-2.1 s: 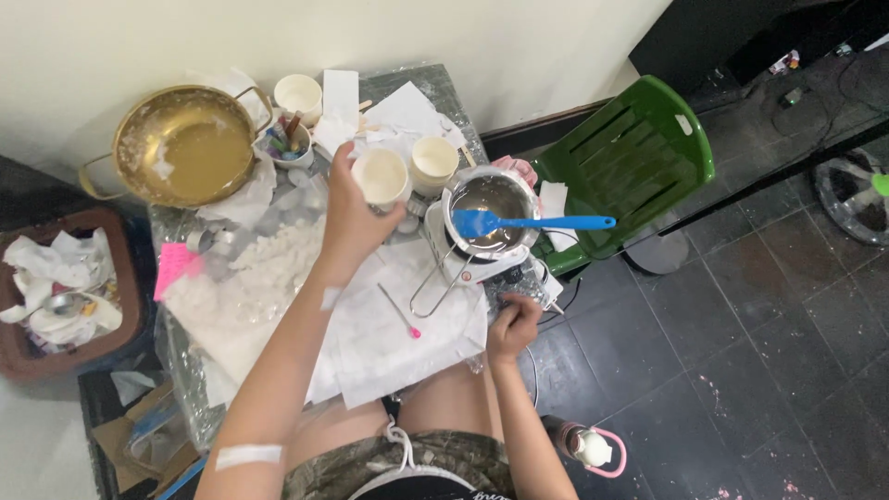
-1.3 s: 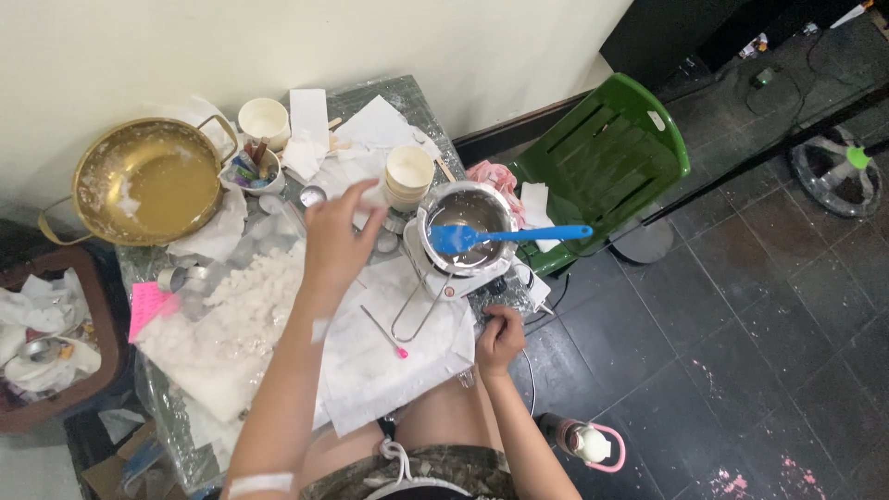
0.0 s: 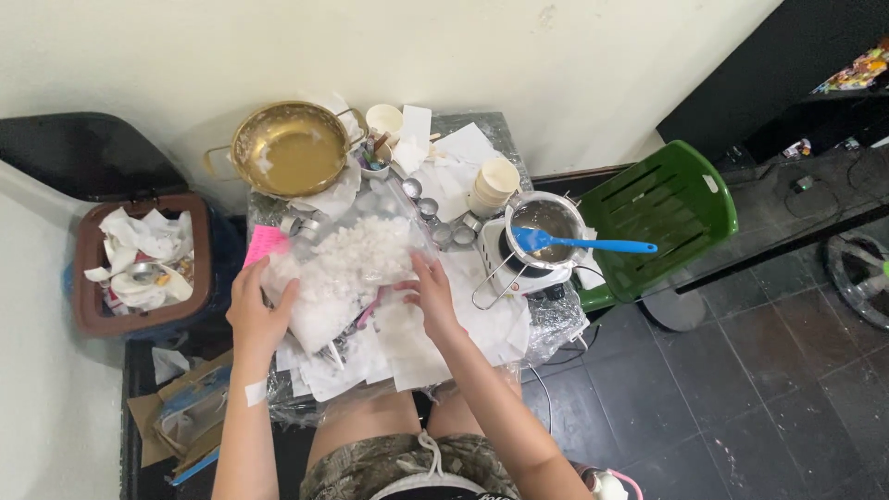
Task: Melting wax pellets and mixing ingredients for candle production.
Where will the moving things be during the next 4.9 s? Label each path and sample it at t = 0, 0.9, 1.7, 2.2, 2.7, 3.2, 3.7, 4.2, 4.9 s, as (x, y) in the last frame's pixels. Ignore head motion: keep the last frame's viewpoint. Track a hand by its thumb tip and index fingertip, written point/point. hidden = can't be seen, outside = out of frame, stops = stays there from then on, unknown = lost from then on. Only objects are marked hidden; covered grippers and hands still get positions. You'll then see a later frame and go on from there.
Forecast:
clear zip bag of white wax: (347, 271) (353, 219) (485, 61) (473, 95) stops
blue silicone spatula: (581, 243) (581, 243) (581, 243) (581, 243) (593, 241) (634, 246) (621, 232) (601, 234) (602, 242)
left hand: (297, 287)/(265, 260) (308, 271)/(327, 271) (361, 294)/(353, 270) (367, 301)/(361, 283) (451, 344)/(451, 323) (477, 382)/(469, 327) (471, 385)/(464, 328) stops
right hand: (415, 259)/(411, 256) (420, 160)/(407, 165) outside (525, 37)/outside (656, 250)/(639, 246) (650, 226)/(646, 230) (638, 221)/(640, 226) (623, 221)/(625, 224) (618, 232)/(628, 232)

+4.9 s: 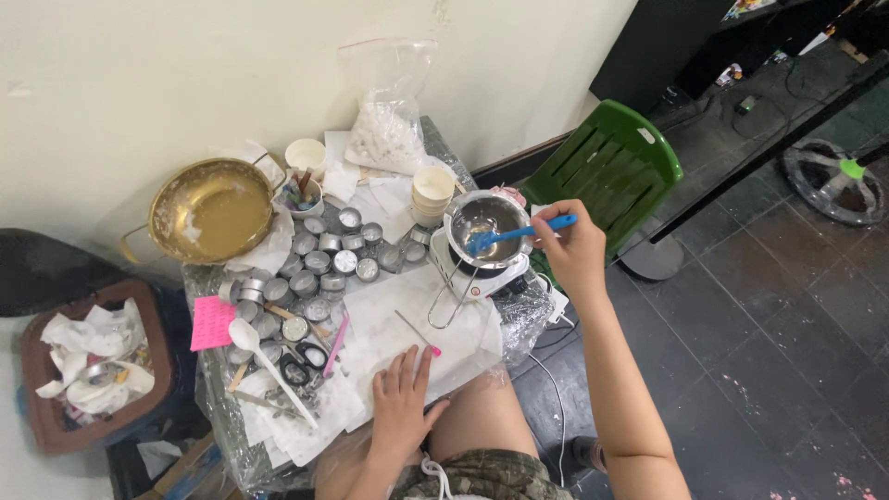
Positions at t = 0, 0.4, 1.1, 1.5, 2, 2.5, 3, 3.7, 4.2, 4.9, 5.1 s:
blue silicone spatula: (520, 233) (526, 236) (516, 232) (531, 242) (536, 236) (537, 236) (535, 242) (514, 239) (517, 244) (526, 247) (531, 237)
right hand: (537, 218)/(547, 215) (538, 220)/(555, 217) (534, 222)/(546, 216) (547, 223)/(560, 226) (555, 211)/(564, 217) (559, 211)/(568, 219) (556, 217)/(564, 224) (529, 225)/(540, 229) (539, 223)/(542, 232) (557, 225)/(563, 237) (556, 219)/(565, 227)

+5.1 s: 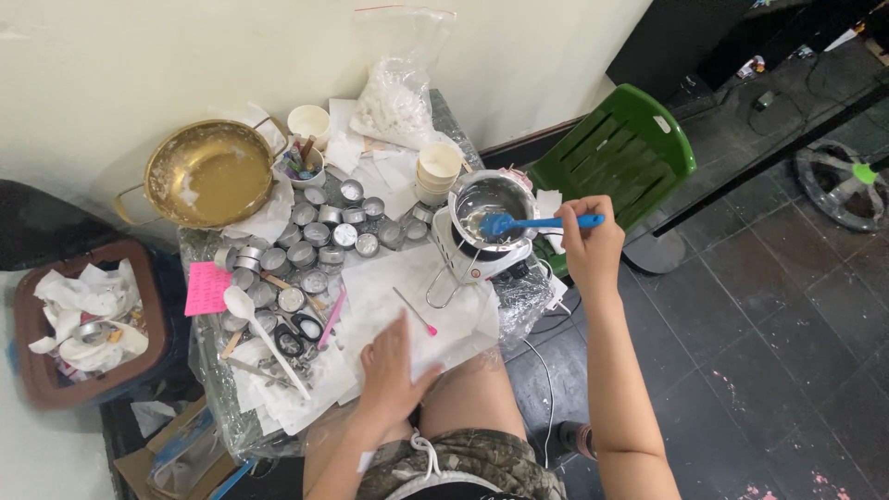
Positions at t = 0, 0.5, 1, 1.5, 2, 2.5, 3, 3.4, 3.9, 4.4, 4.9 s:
blue silicone spatula: (540, 222) (533, 229) (531, 236) (534, 236) (542, 242) (531, 235) (538, 234) (518, 233) (517, 234) (530, 234) (565, 212)
left hand: (446, 374)/(411, 317) (459, 265)/(455, 261) (494, 280)/(455, 239) (462, 269)/(449, 243) (462, 268)/(448, 241) (458, 269)/(447, 241) (458, 269)/(448, 240) (463, 269)/(448, 242) (467, 273)/(447, 245) (467, 277)/(447, 248) (467, 283)/(446, 252)
right hand: (567, 205)/(576, 214) (551, 212)/(563, 217) (528, 226)/(553, 237) (549, 221)/(563, 242) (558, 209)/(560, 226) (546, 210)/(548, 223) (557, 204)/(554, 223) (535, 207)/(532, 226) (538, 209)/(531, 227) (573, 212)/(561, 227) (594, 212)/(594, 216)

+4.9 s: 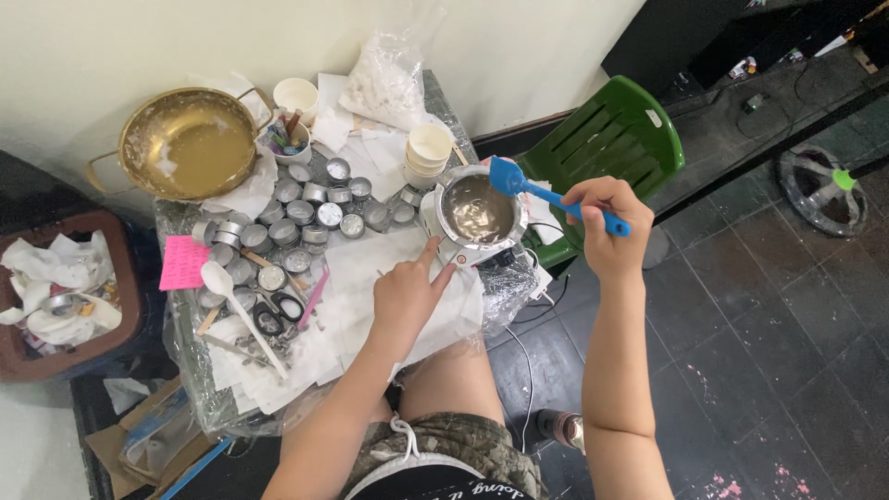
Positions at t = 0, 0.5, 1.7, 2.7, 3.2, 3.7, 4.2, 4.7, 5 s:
blue silicone spatula: (556, 199) (536, 208) (556, 210) (509, 231) (548, 219) (573, 223) (517, 227) (535, 225) (546, 229)
right hand: (585, 200)/(585, 205) (539, 210)/(550, 207) (586, 224)/(581, 232) (543, 210)/(531, 226) (576, 216)/(568, 219) (604, 238)/(598, 236) (547, 218)/(541, 221) (562, 234)/(568, 227) (568, 254)/(573, 251)

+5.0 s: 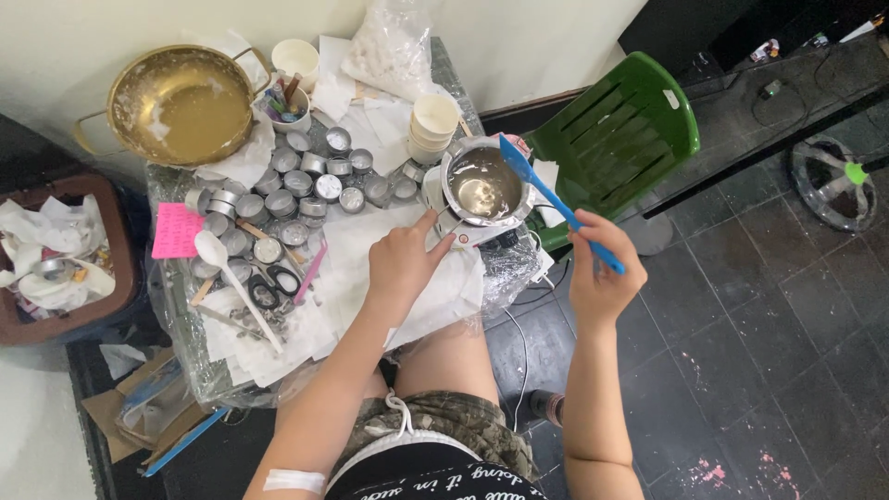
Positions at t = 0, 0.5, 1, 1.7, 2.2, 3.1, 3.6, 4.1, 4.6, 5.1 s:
blue silicone spatula: (558, 204) (555, 216) (528, 219) (529, 207) (521, 199) (518, 192) stops
gold two-handled pan: (181, 107) (181, 107) (181, 107) (181, 107) (181, 107) (181, 107) (181, 107) (181, 107) (180, 112) (150, 79)
left hand: (453, 238)/(434, 214) (452, 240)/(433, 214) (452, 240)/(433, 214) (479, 262)/(463, 249) (487, 268)/(475, 248) (232, 155)/(228, 150) (233, 146)/(226, 148) (205, 131)/(191, 145) (151, 155)/(125, 160) (121, 129)/(121, 135)
right hand: (579, 231)/(585, 228) (578, 247)/(584, 245) (562, 234)/(566, 229) (567, 222)/(571, 206) (547, 229)/(561, 210) (500, 270)/(470, 259) (505, 271)/(476, 263) (504, 273)/(469, 265) (494, 270)/(458, 267) (414, 302)/(416, 284)

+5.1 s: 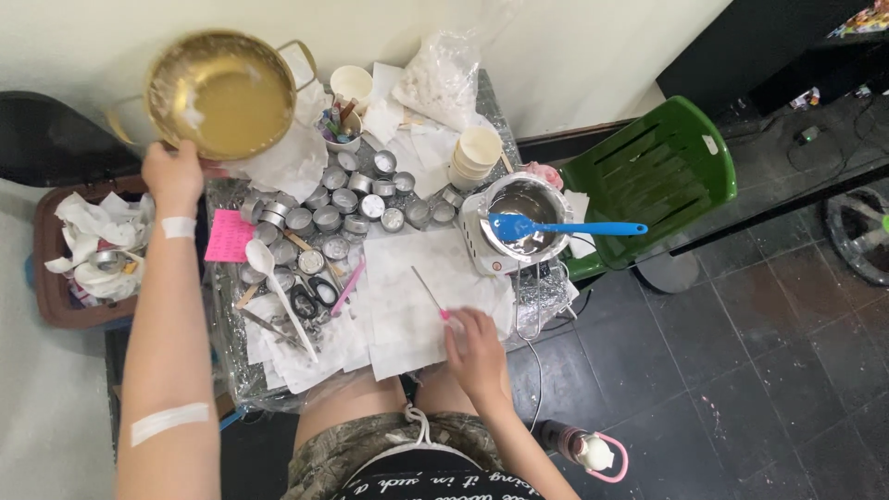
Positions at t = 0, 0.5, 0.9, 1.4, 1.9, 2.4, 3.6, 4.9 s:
blue silicone spatula: (565, 228) (565, 228) (565, 228) (565, 228) (565, 228) (565, 228) (565, 257) (511, 318)
steel melting pot with wire handle: (524, 217) (524, 217) (524, 217) (524, 217) (524, 217) (524, 217) (505, 233) (386, 274)
gold two-handled pan: (219, 96) (338, 320) (387, 336) (390, 328) (401, 318) (413, 308) stops
metal needle tool with pink tip: (431, 294) (481, 332) (409, 317) (302, 293) (289, 302) stops
left hand: (186, 139)/(185, 144) (270, 337)/(267, 328) (338, 358)/(330, 344) (344, 352)/(340, 343) (352, 344)/(351, 326) (381, 353)/(367, 340) (492, 305)/(480, 305) (379, 355)/(366, 358)
right hand: (449, 327)/(452, 310) (475, 329)/(478, 320) (488, 330)/(488, 324) (300, 301)/(301, 275) (483, 369)/(465, 366) (549, 289)/(505, 282) (595, 262)/(590, 257) (557, 330)/(547, 321)

